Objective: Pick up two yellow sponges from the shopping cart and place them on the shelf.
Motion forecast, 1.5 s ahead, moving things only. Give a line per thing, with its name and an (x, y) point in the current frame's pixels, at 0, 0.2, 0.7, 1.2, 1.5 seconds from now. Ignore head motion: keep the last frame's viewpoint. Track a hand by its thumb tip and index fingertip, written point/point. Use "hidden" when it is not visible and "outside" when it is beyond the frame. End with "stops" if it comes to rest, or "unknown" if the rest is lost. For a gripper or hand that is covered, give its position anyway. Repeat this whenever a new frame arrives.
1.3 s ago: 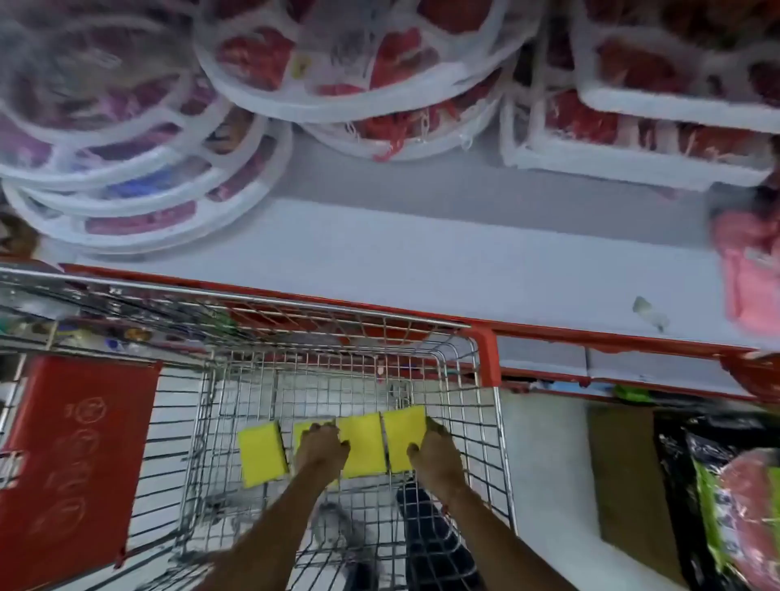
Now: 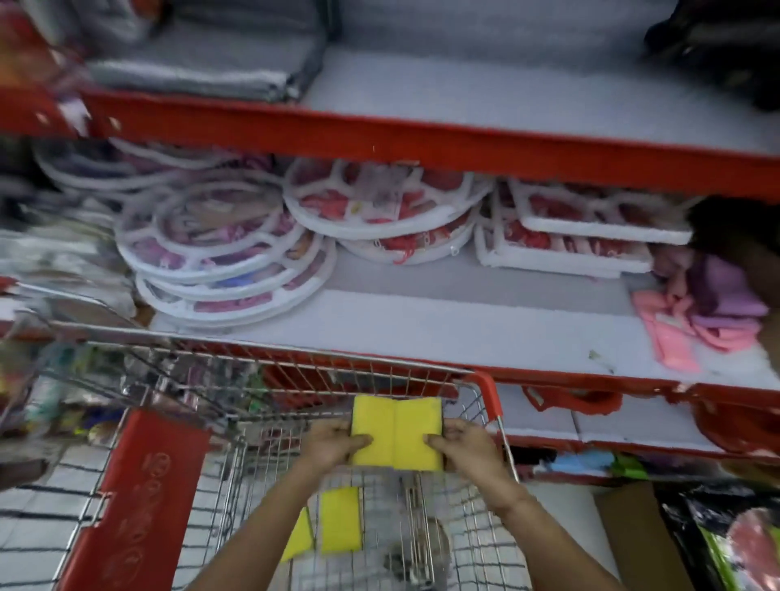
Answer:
yellow sponge: (374, 430) (379, 382) (422, 194) (443, 78) (445, 103)
yellow sponge: (418, 434) (433, 386) (507, 204) (536, 76) (518, 117)
left hand: (368, 447)/(361, 449) (375, 394)/(365, 393) (411, 205)/(400, 205) (433, 66)/(406, 79) (442, 97)/(414, 100)
right hand: (424, 444)/(430, 432) (444, 398)/(448, 386) (533, 208)/(525, 201) (560, 63)/(554, 81) (528, 103)/(543, 123)

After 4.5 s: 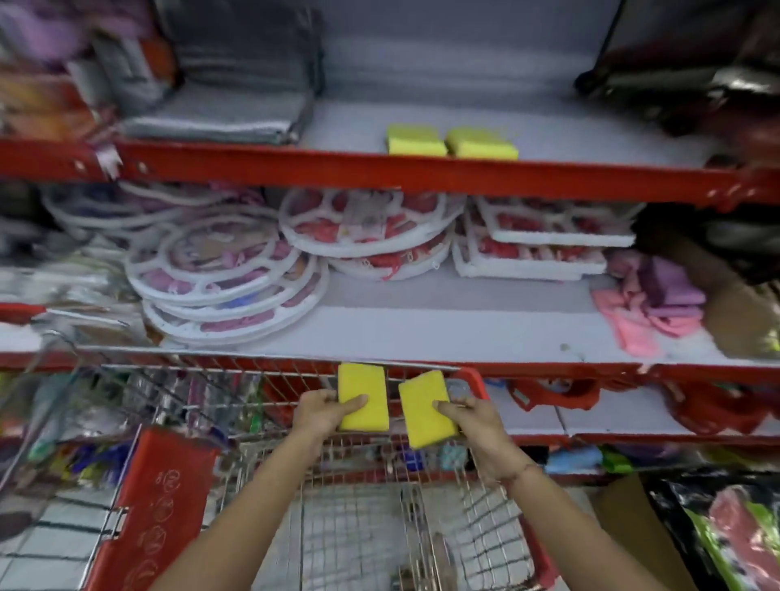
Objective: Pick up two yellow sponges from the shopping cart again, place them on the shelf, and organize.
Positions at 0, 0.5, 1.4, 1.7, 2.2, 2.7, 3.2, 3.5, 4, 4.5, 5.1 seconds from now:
yellow sponge: (483, 145) (483, 145) (483, 145) (483, 145) (477, 138) (488, 134) (490, 128) (500, 124) stops
yellow sponge: (363, 397) (440, 230) (569, 130) (559, 139) (559, 139) (559, 139) (559, 139) (556, 142) (534, 143) stops
yellow sponge: (427, 408) (523, 241) (631, 121) (651, 110) (651, 110) (651, 110) (651, 110) (651, 110) (651, 110) (625, 122) (616, 118)
left hand: (374, 397)/(355, 405) (434, 236)/(420, 241) (568, 120)/(536, 105) (543, 96)/(510, 58) (440, 132)/(423, 118) (448, 141)/(437, 129) (452, 140)/(438, 128) (470, 128)/(454, 113) (472, 141)/(463, 127) (510, 134)/(497, 114) (517, 144)/(507, 132)
right hand: (434, 408)/(440, 404) (530, 243)/(521, 244) (611, 131)/(619, 137) (569, 97)/(583, 71) (473, 135)/(467, 130) (474, 141)/(468, 134) (469, 141)/(463, 132) (534, 116)/(532, 122) (528, 136)/(522, 154) (610, 136)/(600, 148) (578, 142)/(570, 159)

